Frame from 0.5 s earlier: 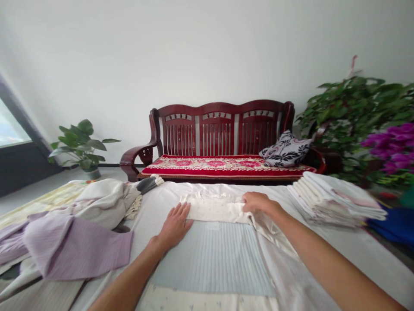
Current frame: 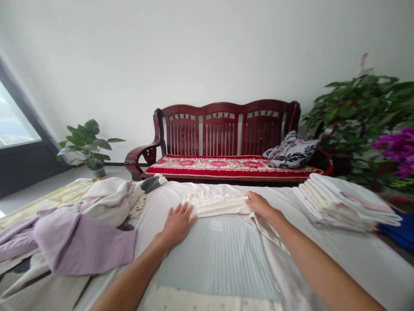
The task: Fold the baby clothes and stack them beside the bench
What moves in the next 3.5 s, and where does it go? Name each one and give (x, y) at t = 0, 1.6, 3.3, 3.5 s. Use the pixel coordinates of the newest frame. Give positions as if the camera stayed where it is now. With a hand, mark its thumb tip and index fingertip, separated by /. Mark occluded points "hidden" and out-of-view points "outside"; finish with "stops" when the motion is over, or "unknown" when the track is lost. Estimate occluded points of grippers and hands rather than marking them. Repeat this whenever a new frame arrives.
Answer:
cream baby top with light blue panel: (217, 252) (225, 256) (218, 253) (217, 254)
left hand: (194, 215)/(193, 207) (232, 225)/(233, 208) (191, 199)/(190, 193) (185, 201)/(187, 194)

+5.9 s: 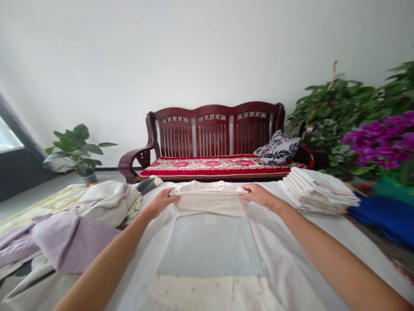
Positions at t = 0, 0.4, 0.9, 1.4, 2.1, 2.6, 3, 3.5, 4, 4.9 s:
cream baby top with light blue panel: (211, 244) (212, 263) (213, 262) (212, 262) (214, 261) (214, 263) (215, 262) (212, 261) (212, 261) (214, 258)
left hand: (182, 198)/(182, 196) (169, 231)/(175, 230) (174, 233)/(180, 233) (175, 234)/(183, 231) (194, 222)/(205, 218) (204, 243)/(204, 221) (174, 240)/(179, 231) (178, 226)/(170, 230) (182, 239)/(178, 235) (163, 254)/(164, 250)
right hand: (242, 198)/(240, 196) (255, 232)/(248, 233) (257, 243)/(240, 235) (253, 240)/(236, 234) (228, 220)/(219, 210) (228, 232)/(227, 215) (247, 225)/(246, 214) (243, 222)/(245, 217) (241, 241)/(237, 231) (257, 254)/(254, 249)

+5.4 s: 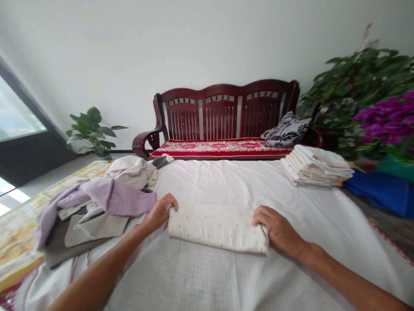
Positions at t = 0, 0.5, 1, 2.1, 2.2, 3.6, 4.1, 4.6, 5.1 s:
cream baby top with light blue panel: (218, 227) (219, 228) (217, 227) (219, 202) (220, 202) (221, 200) (231, 200) (235, 190) (233, 200)
left hand: (169, 213)/(175, 213) (182, 210)/(192, 206) (197, 223)/(199, 205) (178, 202)/(188, 204) (177, 201)/(189, 203) (220, 217)/(220, 220) (222, 185)/(211, 179) (218, 186)/(222, 177) (224, 183)/(221, 188)
right hand: (258, 224)/(255, 229) (256, 212)/(241, 202) (235, 230)/(231, 210) (267, 216)/(250, 213) (267, 214)/(250, 210) (218, 190)/(224, 187) (230, 177)/(232, 163) (242, 182)/(242, 175) (237, 180)/(237, 185)

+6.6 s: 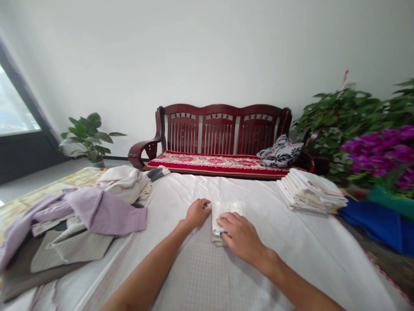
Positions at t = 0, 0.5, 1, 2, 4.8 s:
cream baby top with light blue panel: (225, 221) (227, 221) (227, 220) (224, 224) (312, 172)
left hand: (208, 210)/(211, 204) (213, 204)/(219, 203) (211, 200)/(212, 201) (224, 211)/(217, 202) (238, 243)/(244, 245)
right hand: (225, 232)/(217, 223) (235, 224)/(225, 221) (221, 244)/(216, 223) (230, 222)/(230, 206) (319, 171)/(318, 172)

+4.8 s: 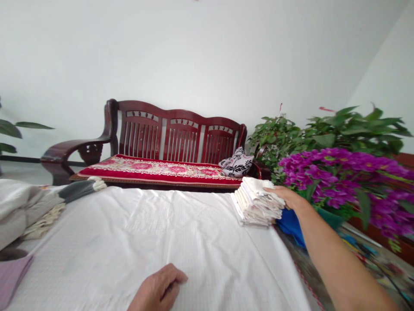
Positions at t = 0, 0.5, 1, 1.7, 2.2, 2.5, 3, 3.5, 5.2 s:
cream baby top with light blue panel: (257, 186) (252, 187) (246, 192) (248, 191) (248, 191) (249, 191) (254, 187) (257, 190) (257, 190)
lilac ribbed baby pants: (12, 276) (12, 276) (12, 276) (12, 276) (12, 276) (12, 276) (12, 276) (12, 276) outside
left hand: (177, 286)/(184, 287) (174, 285)/(184, 286) (175, 286)/(184, 287) (165, 276)/(175, 276) (164, 277)/(175, 277) (164, 276)/(176, 276) (166, 275)/(176, 276) (165, 280)/(178, 273) outside
right hand: (263, 184)/(262, 186) (248, 184)/(248, 180) (241, 188)/(240, 180) (242, 188)/(242, 181) (240, 188)/(240, 181) (242, 186)/(242, 180) (251, 176)/(250, 175) (186, 230)/(183, 221) (187, 238)/(185, 228)

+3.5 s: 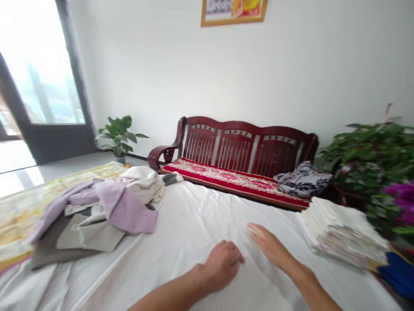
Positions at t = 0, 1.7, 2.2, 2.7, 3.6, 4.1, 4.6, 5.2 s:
lilac ribbed baby pants: (110, 205) (111, 205) (146, 183) (196, 246) (222, 257) (233, 246) (233, 255) (243, 252)
left hand: (234, 265)/(245, 266) (108, 191)/(110, 187) (145, 156)/(147, 154) (193, 214)/(192, 209) (219, 217)/(218, 213) (214, 208)/(215, 201) (177, 221)/(178, 213) (182, 202)/(178, 203)
right hand: (251, 232)/(245, 223) (248, 240)/(245, 232) (247, 241)/(244, 232) (255, 237)/(247, 234) (250, 238)/(239, 221) (261, 229)/(251, 224) (281, 241)/(281, 239) (289, 244)/(287, 234)

